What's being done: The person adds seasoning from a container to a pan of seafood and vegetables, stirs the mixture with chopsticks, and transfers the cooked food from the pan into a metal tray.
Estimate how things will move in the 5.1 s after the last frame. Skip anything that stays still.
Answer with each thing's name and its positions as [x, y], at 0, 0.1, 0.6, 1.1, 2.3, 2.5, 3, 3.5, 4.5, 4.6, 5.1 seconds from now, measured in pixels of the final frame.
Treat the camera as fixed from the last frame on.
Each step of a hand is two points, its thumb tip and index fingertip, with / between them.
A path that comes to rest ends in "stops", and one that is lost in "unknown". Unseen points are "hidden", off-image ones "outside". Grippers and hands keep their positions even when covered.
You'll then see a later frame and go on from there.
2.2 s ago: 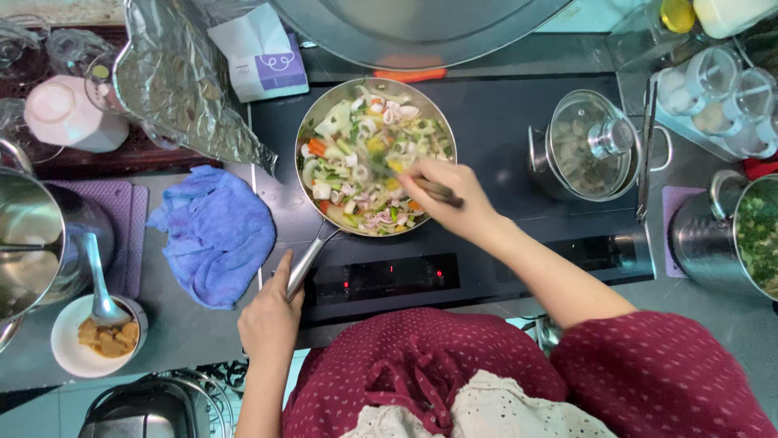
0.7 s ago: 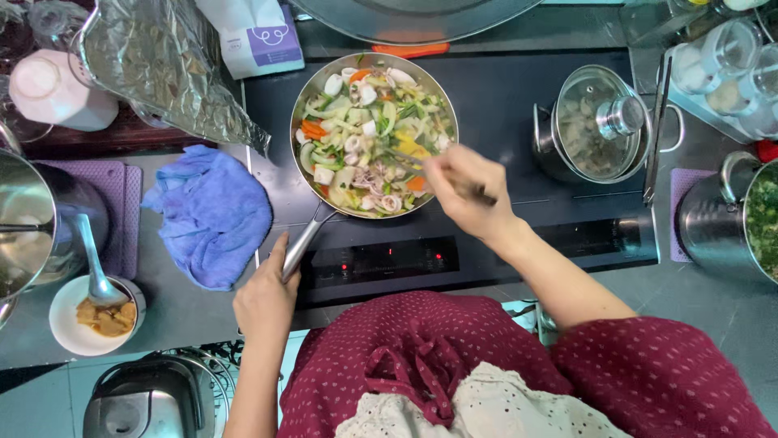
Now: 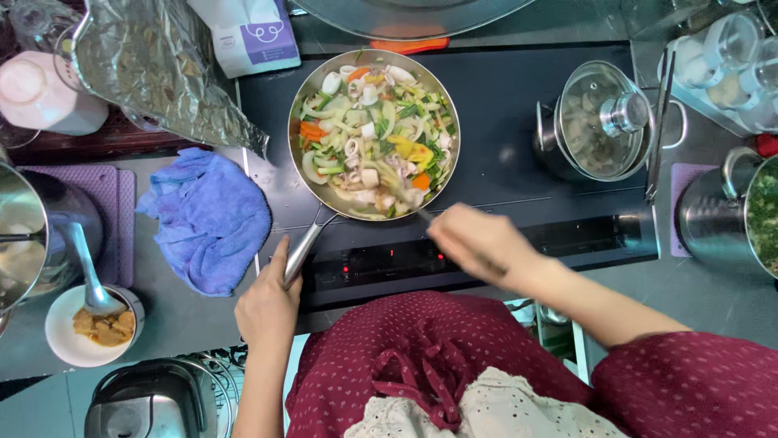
metal chopsticks with wooden handles: [438, 225] [447, 199] [486, 201] [460, 178] [482, 167] [504, 99] [437, 115] [422, 232] [446, 162] [441, 160] [361, 191]
right hand: [436, 242]/[435, 233] [448, 210]/[448, 205] [478, 217]/[475, 207] [456, 184]/[456, 183] [485, 153]/[483, 158] [518, 93]/[517, 97] [436, 103]/[434, 107] [422, 250]/[420, 238] [454, 148]/[449, 157] [448, 145]/[446, 156] [370, 182]/[367, 184]

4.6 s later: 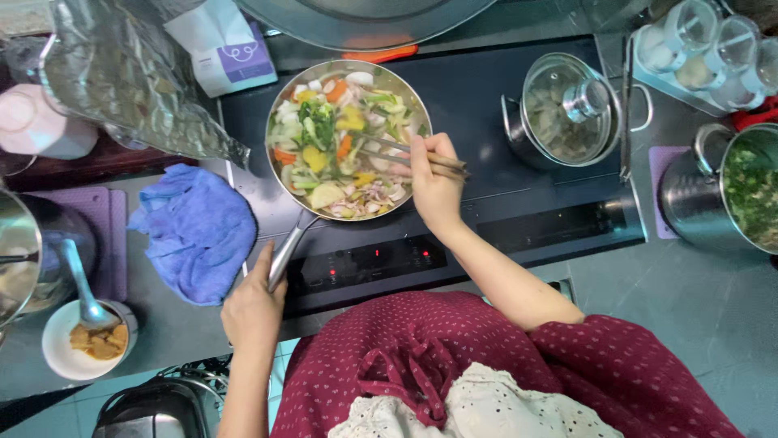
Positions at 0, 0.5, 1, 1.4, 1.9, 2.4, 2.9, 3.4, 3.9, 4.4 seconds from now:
metal chopsticks with wooden handles: [411, 156] [332, 189] [497, 160] [420, 123] [403, 171] [377, 173] [452, 100] [431, 144] [418, 185] [461, 161]
right hand: [415, 141]/[415, 152] [340, 180]/[337, 182] [491, 151]/[488, 151] [434, 115]/[428, 115] [412, 167]/[411, 170] [377, 170]/[375, 171] [461, 90]/[459, 88] [438, 140]/[437, 138] [410, 191]/[403, 180] [462, 145]/[463, 154]

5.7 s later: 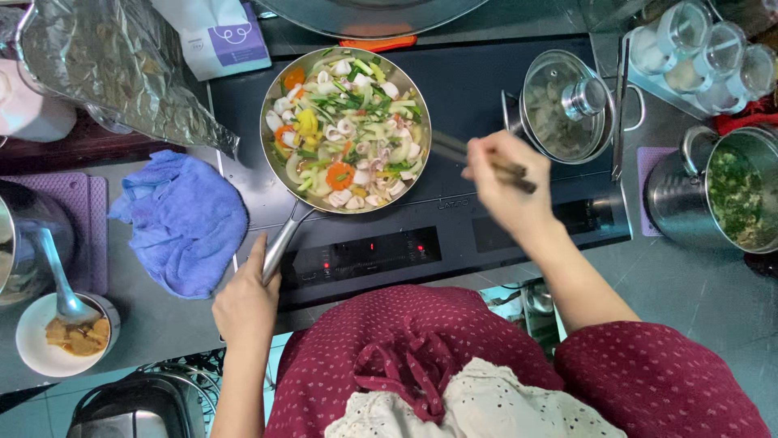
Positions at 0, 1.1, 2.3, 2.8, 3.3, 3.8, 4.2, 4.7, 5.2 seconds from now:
steel frying pan of seafood and vegetables: [345, 130] [347, 129] [349, 126] [347, 128] [336, 123] [328, 122] stops
metal chopsticks with wooden handles: [479, 161] [451, 167] [391, 203] [439, 181] [456, 181] [371, 83] [376, 84] [384, 84] [451, 159]
left hand: [277, 276]/[261, 236] [275, 278]/[259, 235] [278, 275]/[262, 232] [280, 272]/[263, 240] [285, 254]/[262, 251] [279, 246]/[263, 245] stops
right hand: [472, 144]/[471, 154] [457, 157]/[458, 161] [396, 202]/[392, 193] [439, 169]/[440, 173] [464, 161]/[458, 170] [364, 70]/[367, 77] [374, 71]/[375, 82] [392, 75]/[392, 84] [459, 139]/[454, 147]

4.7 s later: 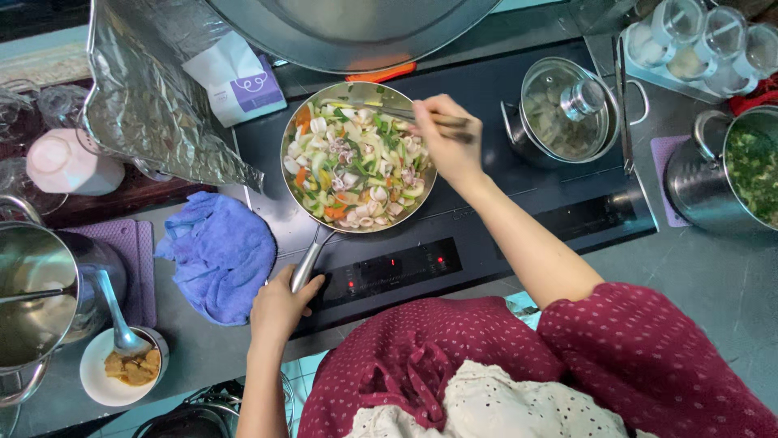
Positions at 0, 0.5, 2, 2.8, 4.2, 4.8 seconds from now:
metal chopsticks with wooden handles: [407, 117] [477, 179] [491, 191] [479, 199] [426, 226] [449, 155]
right hand: [414, 108]/[414, 116] [483, 159]/[478, 167] [509, 179]/[505, 183] [496, 187]/[492, 191] [430, 231]/[423, 226] [440, 140]/[434, 139]

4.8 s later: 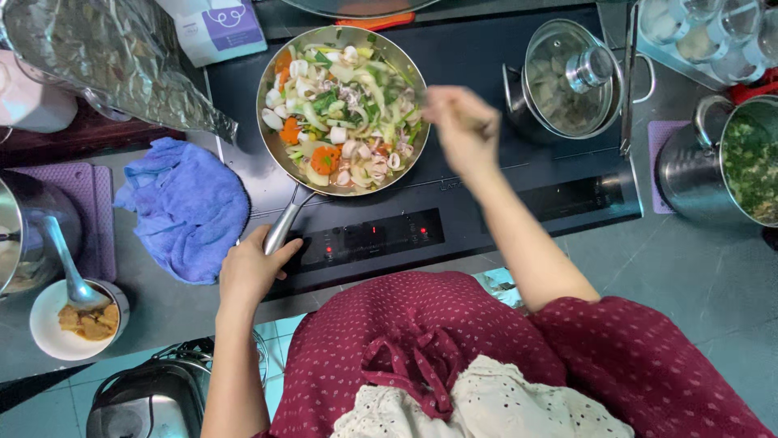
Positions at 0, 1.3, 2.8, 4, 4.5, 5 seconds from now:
steel frying pan of seafood and vegetables: [343, 111] [297, 81] [385, 149] [658, 268] [641, 271] [641, 271]
metal chopsticks with wooden handles: [444, 111] [483, 176] [539, 265] [553, 334] [553, 334] hidden
small red tomato: [755, 406] [755, 406] [755, 406] [755, 406] outside outside
left hand: [299, 243]/[281, 236] [390, 240]/[393, 201] [327, 230]/[323, 227] [471, 271]/[460, 266] [525, 239]/[535, 231] [535, 297]/[543, 282]
right hand: [435, 93]/[429, 91] [544, 182]/[522, 179] [585, 321]/[571, 302] [604, 422]/[662, 419] [670, 410]/[722, 421] outside

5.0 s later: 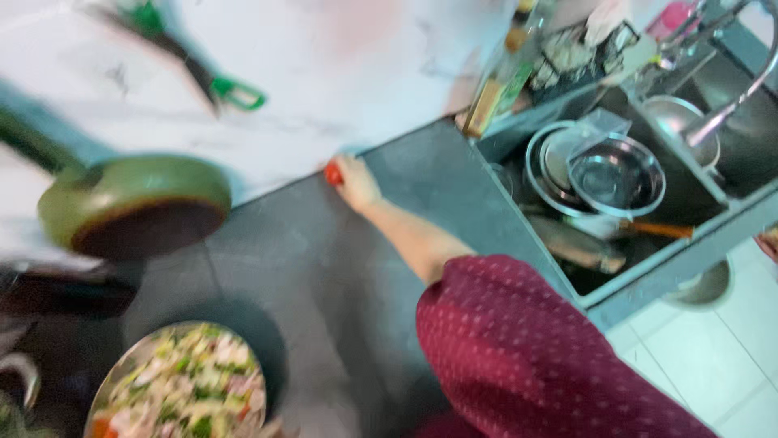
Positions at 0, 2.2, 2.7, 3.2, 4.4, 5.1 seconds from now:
metal chopsticks with wooden handles: [313, 388] [313, 388] [313, 388] [313, 388] [313, 388] [353, 311]
small red tomato: [333, 174] hidden hidden [381, 150] stops
rectangular metal tray: hidden hidden hidden outside [386, 271] [407, 260]
left hand: [283, 411]/[269, 397] outside outside [631, 129]/[628, 82] outside [341, 437]/outside

